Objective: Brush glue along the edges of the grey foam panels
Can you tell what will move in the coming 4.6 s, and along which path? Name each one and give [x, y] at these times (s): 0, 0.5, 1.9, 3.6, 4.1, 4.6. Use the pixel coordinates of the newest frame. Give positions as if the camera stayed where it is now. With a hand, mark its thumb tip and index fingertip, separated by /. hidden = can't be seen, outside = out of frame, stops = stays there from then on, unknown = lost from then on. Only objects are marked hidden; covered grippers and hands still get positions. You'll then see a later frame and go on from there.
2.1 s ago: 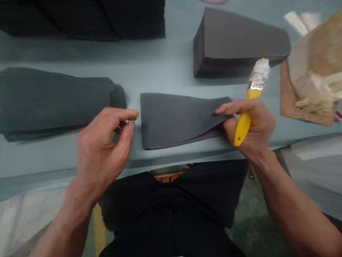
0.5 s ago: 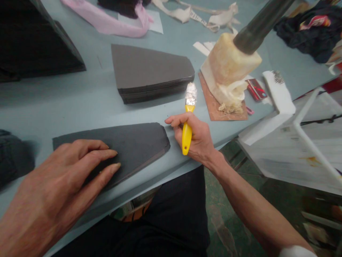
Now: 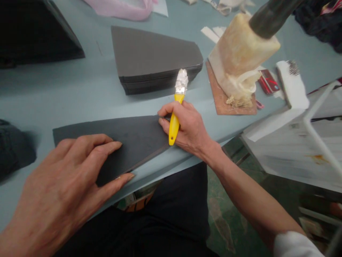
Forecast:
yellow-handled glue brush: [177, 107] [181, 105] [195, 119] [193, 134] [194, 134] [242, 107]
left hand: [124, 171]/[119, 147] [124, 174]/[119, 148] outside/[36, 141] unknown
right hand: [163, 120]/[161, 120] [167, 120]/[163, 118] [173, 131]/[177, 127] [179, 135]/[174, 135] [179, 136]/[174, 137] [243, 110]/[212, 92]

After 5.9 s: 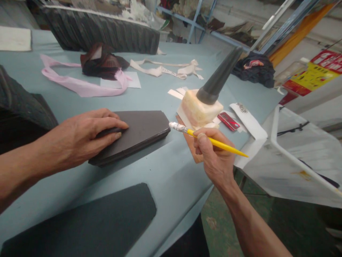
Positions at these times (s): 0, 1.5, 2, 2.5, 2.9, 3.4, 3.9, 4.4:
yellow-handled glue brush: [206, 140] [97, 144] [103, 146] [123, 192] [113, 202] [114, 207] [114, 204] [126, 197]
right hand: [198, 133]/[192, 138] [60, 152]/[99, 151] [78, 151]/[106, 155] [104, 196]/[102, 196] [98, 203]/[90, 207] [97, 205]/[91, 209] [94, 205]/[92, 203] [104, 196]/[109, 190]

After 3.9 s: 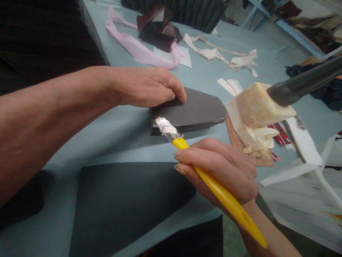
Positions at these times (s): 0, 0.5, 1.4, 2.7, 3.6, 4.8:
yellow-handled glue brush: [200, 171] [204, 169] [242, 156] [272, 129] [314, 178] outside
grey foam panel: [186, 109] [186, 109] [186, 109] [186, 109] [186, 109] [187, 101]
left hand: [176, 98]/[182, 104] [176, 95]/[180, 102] [174, 96]/[174, 103] [174, 96]/[175, 103] [181, 128]/[177, 104] [172, 114]/[170, 116]
right hand: [175, 164]/[172, 162] [182, 159]/[179, 156] [222, 144]/[215, 143] [249, 125]/[245, 127] [282, 162]/[277, 166] [329, 149]/[307, 152]

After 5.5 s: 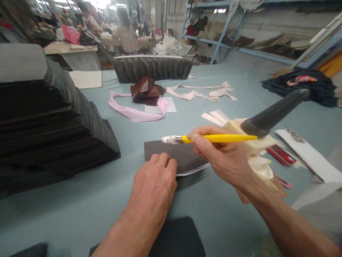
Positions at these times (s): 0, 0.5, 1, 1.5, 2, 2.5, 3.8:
yellow-handled glue brush: [208, 139] [175, 132] [166, 142] [166, 142] [175, 136] [196, 134] [194, 120]
grey foam panel: [179, 156] [175, 153] [171, 153] [168, 152] [177, 155] stops
right hand: [189, 136]/[189, 144] [156, 132]/[165, 139] [151, 145]/[152, 149] [151, 145]/[152, 148] [160, 139]/[163, 144] [181, 136]/[184, 142] [176, 125]/[190, 134]

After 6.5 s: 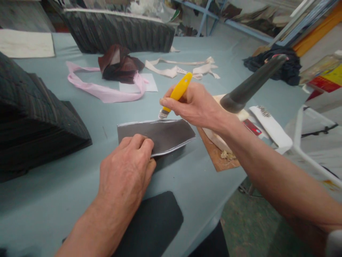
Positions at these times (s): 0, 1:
yellow-handled glue brush: [174, 96] [196, 93]
right hand: [149, 102]/[164, 110] [173, 96]/[180, 107]

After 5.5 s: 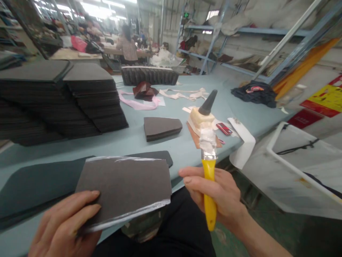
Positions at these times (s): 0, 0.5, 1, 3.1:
yellow-handled glue brush: [209, 175] [210, 183] [210, 177] [187, 153]
grey foam panel: hidden hidden [129, 193] [123, 159]
right hand: [192, 182]/[182, 184] [190, 182]/[189, 180] [182, 182]/[186, 194] [165, 157]/[180, 156]

